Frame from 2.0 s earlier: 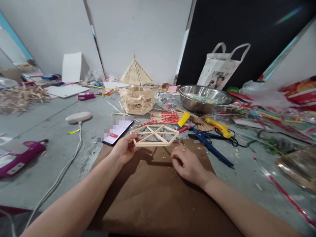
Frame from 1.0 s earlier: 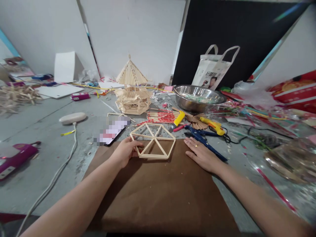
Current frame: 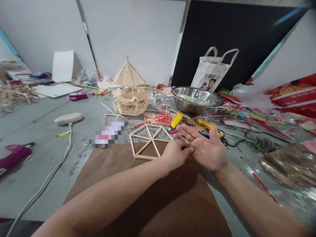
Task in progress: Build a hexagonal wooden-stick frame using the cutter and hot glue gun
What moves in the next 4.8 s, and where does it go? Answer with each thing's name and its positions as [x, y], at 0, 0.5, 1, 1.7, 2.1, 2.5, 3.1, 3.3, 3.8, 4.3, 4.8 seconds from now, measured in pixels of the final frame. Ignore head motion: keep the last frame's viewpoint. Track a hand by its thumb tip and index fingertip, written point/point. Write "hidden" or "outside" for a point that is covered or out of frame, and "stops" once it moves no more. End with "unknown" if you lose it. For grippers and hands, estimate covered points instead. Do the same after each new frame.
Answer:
left hand: [193, 148]/[191, 153] [178, 134]/[176, 141] [181, 129]/[178, 136] [185, 138]/[183, 146] [189, 151]/[190, 140] [174, 153]/[188, 144] [139, 125]/[139, 125] [139, 126]/[139, 127] [139, 125]/[139, 127] [140, 126]/[140, 128] [139, 126]/[139, 126]
right hand: [209, 129]/[181, 124] [255, 124]/[232, 123] [207, 158]/[201, 147] [210, 170]/[196, 156] unknown

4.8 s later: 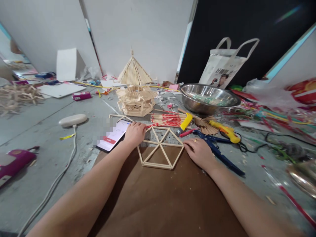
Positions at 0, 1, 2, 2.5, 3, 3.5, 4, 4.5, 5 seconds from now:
short wooden stick: hidden hidden hidden hidden hidden hidden [171, 124] [174, 137] [164, 155]
angled wooden-stick piece: [118, 116] hidden hidden [110, 109] [149, 113] [139, 108] [131, 112] [135, 122] [135, 122]
left hand: [145, 129]/[146, 128] [124, 116]/[126, 114] [126, 117]/[126, 119] [126, 112]/[126, 114] [168, 124]/[164, 125] [156, 121]/[153, 122] [145, 121]/[145, 122] [174, 137]/[175, 137] [158, 154]/[156, 156]
right hand: [185, 144]/[182, 144] [185, 145]/[182, 144] [184, 145]/[182, 144] [186, 141]/[184, 141] [166, 130]/[165, 129] [175, 129]/[175, 134] [176, 127]/[174, 126] [176, 144]/[174, 148] [172, 156]/[170, 158]

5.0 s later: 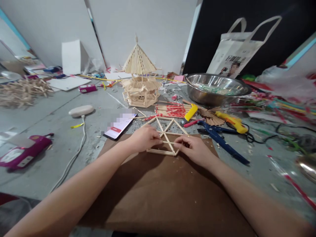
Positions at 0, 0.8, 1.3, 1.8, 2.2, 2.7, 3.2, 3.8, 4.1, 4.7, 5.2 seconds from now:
short wooden stick: [168, 143] [161, 148] [159, 149] [160, 150] [163, 150] [165, 150] [163, 146] [162, 148] [163, 144] [164, 145] [167, 151]
left hand: [162, 142]/[160, 144] [149, 140]/[154, 142] [152, 141]/[156, 142] [155, 146]/[157, 146] [158, 150]/[156, 148] [158, 149]/[156, 148] [155, 141]/[154, 141] [149, 143]/[153, 144] [153, 143]/[155, 142] [165, 137]/[164, 139] [168, 146]/[167, 151]
right hand: [176, 144]/[174, 145] [172, 151]/[168, 149] [169, 150]/[167, 150] [169, 151]/[166, 150] [171, 148]/[168, 148] [176, 151]/[175, 152] [174, 147]/[174, 150] [174, 149]/[173, 151] [175, 146]/[175, 148] stops

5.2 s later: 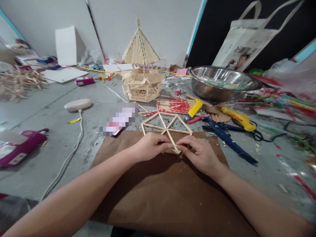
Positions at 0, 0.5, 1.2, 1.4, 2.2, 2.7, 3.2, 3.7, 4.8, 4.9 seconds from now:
short wooden stick: [171, 149] [166, 144] [166, 147] [167, 148] [166, 146] [167, 147] [167, 147] [167, 147] [179, 140] [179, 139]
left hand: [173, 145]/[170, 150] [155, 134]/[154, 137] [156, 139]/[157, 140] [157, 142]/[159, 143] [155, 140]/[158, 142] [156, 143]/[157, 145] [158, 145]/[156, 146] [157, 145]/[156, 146] [175, 144]/[173, 145] [176, 142]/[173, 144]

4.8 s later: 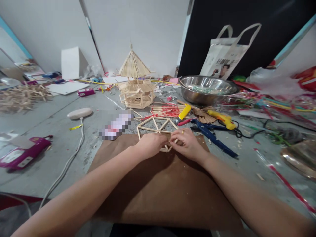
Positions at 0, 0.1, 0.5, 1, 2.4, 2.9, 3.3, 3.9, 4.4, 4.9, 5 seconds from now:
blue cutter: [211, 136] [211, 136] [204, 127] [210, 121] [200, 126] [187, 134] [180, 138] stops
short wooden stick: [168, 139] [168, 138] [164, 133] [165, 134] [175, 144] [169, 136] [168, 138] stops
left hand: [165, 143]/[164, 144] [165, 141]/[164, 143] [163, 134]/[162, 139] [163, 136]/[165, 138] [175, 144]/[175, 149] [167, 137]/[166, 142] [170, 141]/[169, 145] [169, 140]/[166, 148] [171, 140]/[165, 148] [173, 142]/[165, 149] [173, 142]/[165, 150]
right hand: [171, 142]/[170, 142] [170, 141]/[170, 141] [201, 132]/[207, 131] [217, 127]/[218, 126] [194, 153]/[185, 137] [191, 146]/[186, 130] [191, 150]/[181, 134] [189, 151]/[181, 136] stops

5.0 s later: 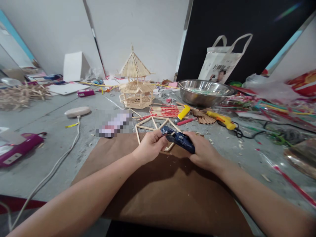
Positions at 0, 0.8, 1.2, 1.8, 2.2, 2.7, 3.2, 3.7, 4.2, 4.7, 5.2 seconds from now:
blue cutter: [179, 139] [178, 138] [179, 139] [179, 139] [179, 138] [180, 141] [179, 140] [199, 124] [197, 128] [205, 136] [205, 136]
short wooden stick: [169, 134] [171, 133] [171, 134] [171, 133] [170, 133] [171, 138] [171, 134] [162, 132] [159, 135] [160, 135] [155, 141]
left hand: [173, 137]/[164, 146] [169, 136]/[169, 142] [174, 139]/[169, 148] [172, 137]/[171, 142] [172, 136]/[172, 142] [171, 141]/[170, 149] [171, 138]/[169, 146] [166, 134]/[165, 136] [159, 136]/[160, 137] [159, 137]/[160, 138] [154, 130]/[152, 135]
right hand: [188, 151]/[180, 135] [190, 150]/[182, 137] [190, 152]/[180, 136] [191, 152]/[182, 139] [190, 150]/[181, 135] [190, 152]/[180, 137] [191, 152]/[183, 142] [196, 131]/[207, 128] [196, 130]/[201, 123] [163, 135]/[162, 136] [164, 142]/[164, 144]

